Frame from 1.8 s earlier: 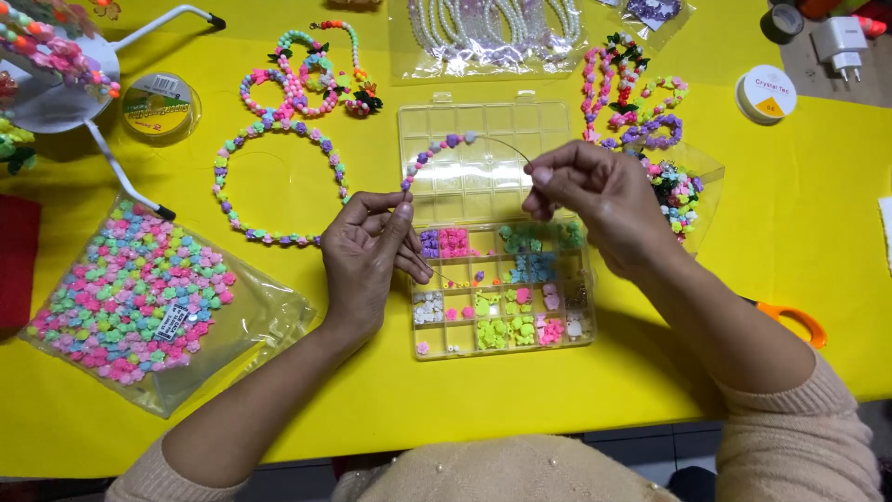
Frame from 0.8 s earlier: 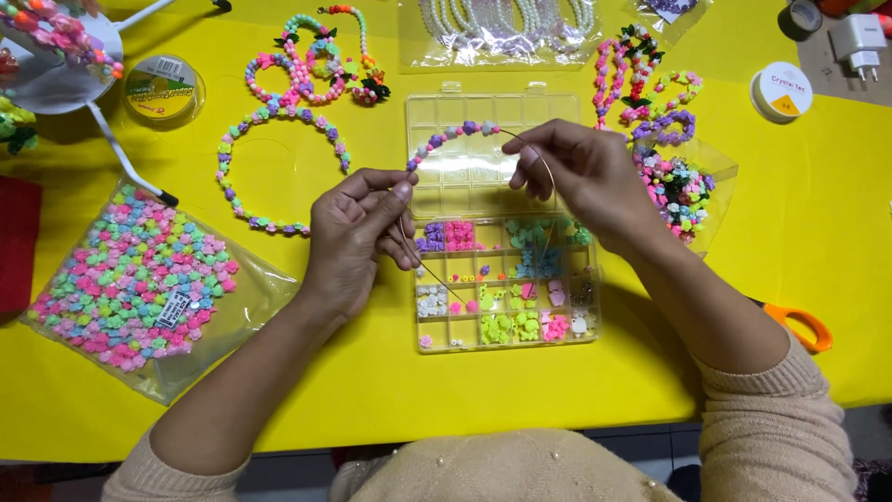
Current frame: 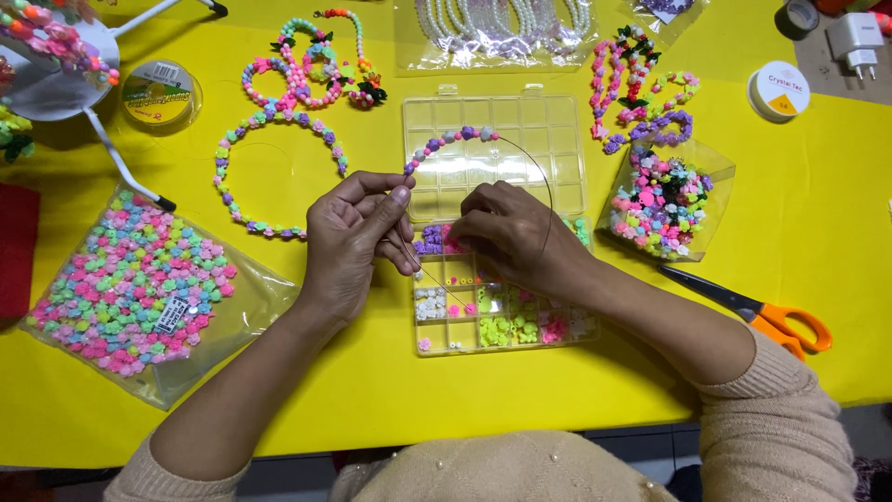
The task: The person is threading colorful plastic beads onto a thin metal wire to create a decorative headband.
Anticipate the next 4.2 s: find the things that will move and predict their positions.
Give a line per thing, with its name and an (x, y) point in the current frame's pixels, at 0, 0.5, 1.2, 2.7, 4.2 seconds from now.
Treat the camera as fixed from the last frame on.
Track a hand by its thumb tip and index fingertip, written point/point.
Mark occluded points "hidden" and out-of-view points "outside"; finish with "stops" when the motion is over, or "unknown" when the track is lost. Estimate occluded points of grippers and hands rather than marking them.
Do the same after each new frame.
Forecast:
beaded wire headband: (482, 132) (476, 126) (485, 134) (476, 127) (446, 91)
left hand: (404, 193)/(410, 182) (396, 189)/(402, 180) (404, 194)/(410, 183) (401, 192)/(408, 183) (369, 173)/(370, 166)
right hand: (463, 235)/(451, 235) (460, 256)/(451, 252) (431, 309)/(436, 299) (547, 189)/(541, 184) (538, 258)/(534, 240)

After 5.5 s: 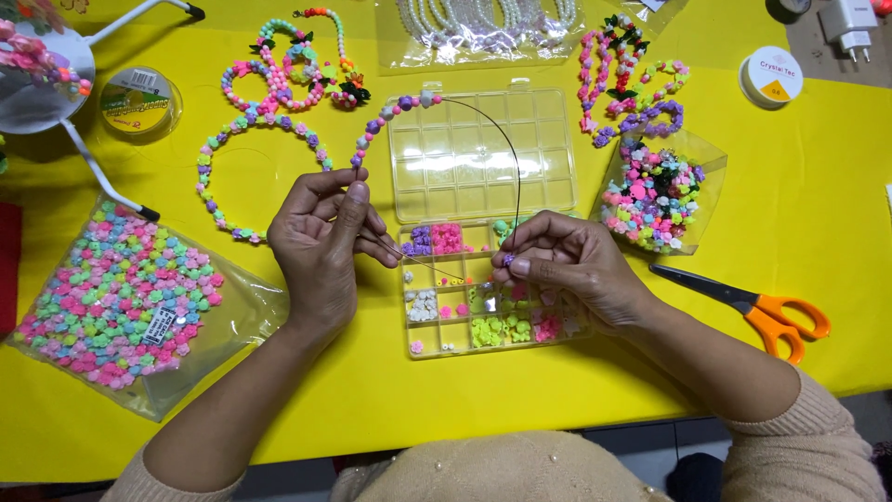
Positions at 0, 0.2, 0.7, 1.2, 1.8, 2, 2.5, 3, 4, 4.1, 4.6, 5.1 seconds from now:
beaded wire headband: (432, 99) (433, 98) (431, 96) (427, 92) (423, 90) (432, 99) (431, 98) (432, 97) (476, 162) (475, 161) (462, 136) (452, 123)
purple flower bead: (509, 261) (508, 260) (510, 258) (518, 245) (523, 241) (520, 240) (510, 254) (511, 253) (511, 169) (507, 168) (484, 137) (472, 125)
left hand: (357, 185)/(358, 174) (356, 185)/(357, 174) (354, 184)/(355, 176) (357, 187)/(356, 178) (355, 186)/(353, 177) (357, 187)/(355, 178) (358, 188)/(354, 178) (356, 188)/(354, 179) (413, 214)/(418, 203) (411, 216)/(418, 203) (393, 202)/(399, 191) (379, 192)/(381, 180)
right hand: (512, 266)/(507, 247) (513, 266)/(504, 247) (516, 264)/(504, 245) (526, 252)/(513, 230) (529, 247)/(518, 224) (528, 249)/(520, 224) (517, 263)/(509, 239) (519, 261)/(509, 240) (521, 177)/(520, 168) (520, 177)/(519, 170) (531, 163)/(514, 152) (450, 279)/(448, 275)

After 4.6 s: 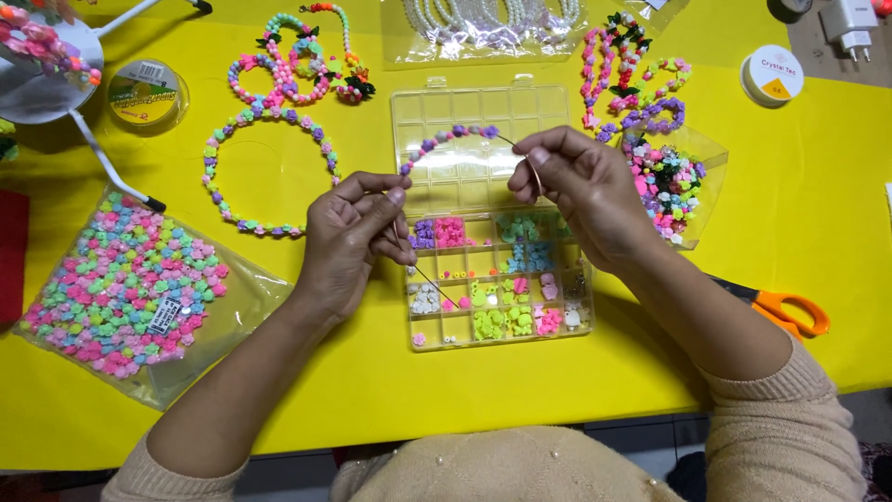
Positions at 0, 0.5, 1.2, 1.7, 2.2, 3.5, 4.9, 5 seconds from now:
beaded wire headband: (468, 130) (459, 117) (465, 121) (475, 135) (479, 136) (476, 136) (416, 80) (417, 80)
purple flower bead: (491, 131) (479, 118) (485, 124) (496, 140) (501, 142) (497, 141) (427, 77) (427, 78)
left hand: (400, 195)/(405, 184) (386, 184)/(388, 173) (389, 185)/(395, 177) (399, 192)/(404, 181) (401, 199)/(408, 186) (398, 193)/(406, 182) (366, 181)/(360, 173) (367, 183)/(361, 174)
right hand: (536, 157)/(519, 146) (454, 272)/(453, 268) (482, 260)/(475, 259) (567, 189)/(563, 186) (481, 248)/(483, 241) (472, 249)/(477, 244) (529, 232)/(528, 214) (530, 227)/(528, 212)

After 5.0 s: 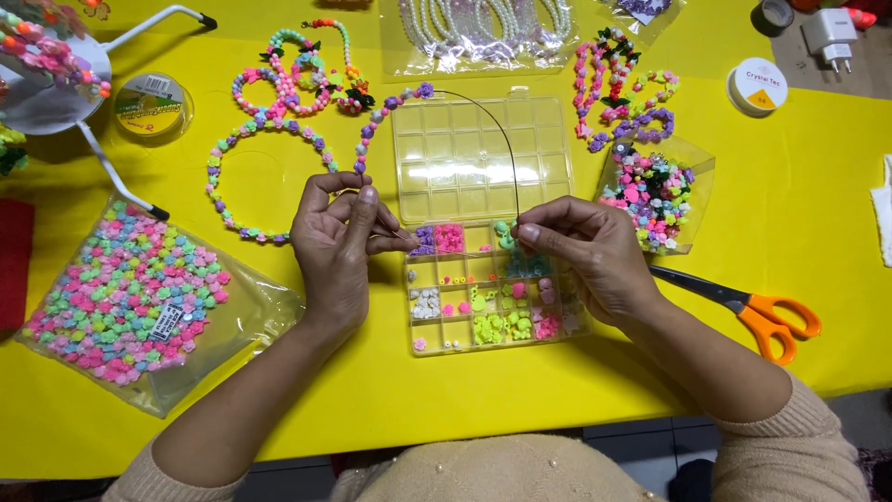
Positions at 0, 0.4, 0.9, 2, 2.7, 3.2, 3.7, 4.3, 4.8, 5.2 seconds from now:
beaded wire headband: (415, 92) (406, 97) (445, 136) (512, 191) (510, 187) (510, 187) (511, 187) (511, 187) (517, 184) (522, 189)
purple flower bead: (425, 91) (406, 96) (444, 135) hidden hidden hidden hidden hidden hidden hidden
small pink bead: (516, 227) (534, 192) hidden (578, 141) (582, 138) (580, 134) (581, 137) (579, 140) (566, 141) hidden
left hand: (367, 191)/(361, 183) (396, 208)/(386, 203) (415, 220)/(413, 211) (532, 152)/(528, 171) (525, 146)/(522, 167) (525, 149)/(525, 167) (525, 148)/(520, 171) (524, 145)/(524, 167) (530, 148)/(531, 156) (534, 154)/(553, 141)
right hand: (525, 233)/(524, 218) (544, 192)/(544, 180) (581, 163)/(580, 149) (588, 146)/(582, 126) (586, 148)/(587, 130) (591, 143)/(580, 123) (586, 145)/(579, 130) (583, 148)/(581, 130) (576, 137)/(569, 130) (592, 132)/(590, 133)

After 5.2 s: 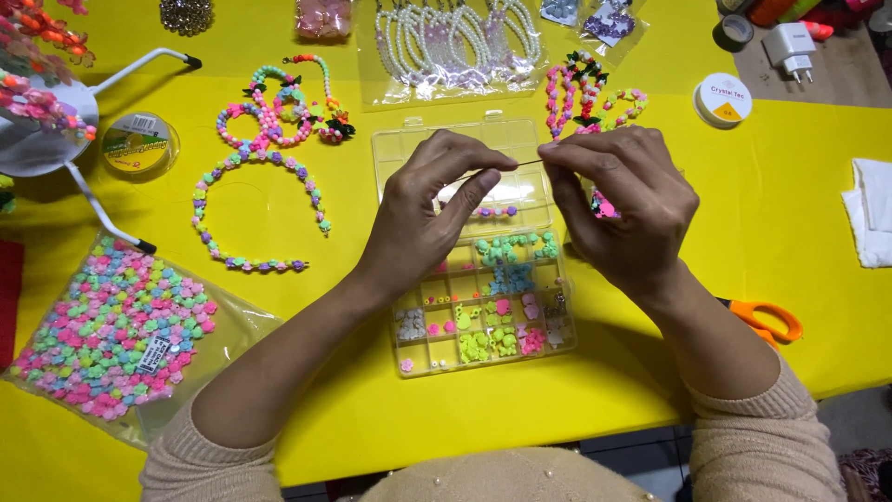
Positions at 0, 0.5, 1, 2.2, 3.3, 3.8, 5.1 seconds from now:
beaded wire headband: (486, 212) (477, 213) (450, 219) (442, 250) (440, 261) (449, 241) (474, 245)
left hand: (496, 178)/(513, 165) (473, 154)/(480, 155) (460, 155)/(459, 162) (473, 188)/(474, 193) (476, 203)/(482, 208) (472, 178)/(474, 185) (512, 170)/(517, 178)
right hand: (549, 155)/(547, 157) (643, 114)/(636, 117) (630, 190)/(626, 184) (650, 192)/(641, 188) (609, 195)/(598, 190) (608, 177)/(604, 169) (594, 199)/(592, 176)

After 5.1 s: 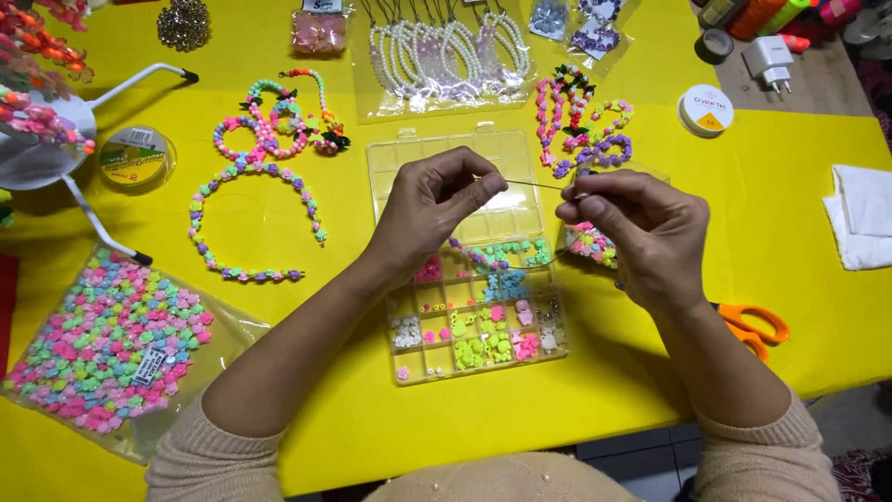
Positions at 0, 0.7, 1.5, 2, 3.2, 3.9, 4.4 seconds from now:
right hand: (583, 205)/(581, 183) (573, 214)/(572, 196) (572, 215)/(571, 195) (572, 214)/(577, 199) (579, 215)/(580, 200) (585, 213)/(590, 190) (574, 218)/(580, 202)

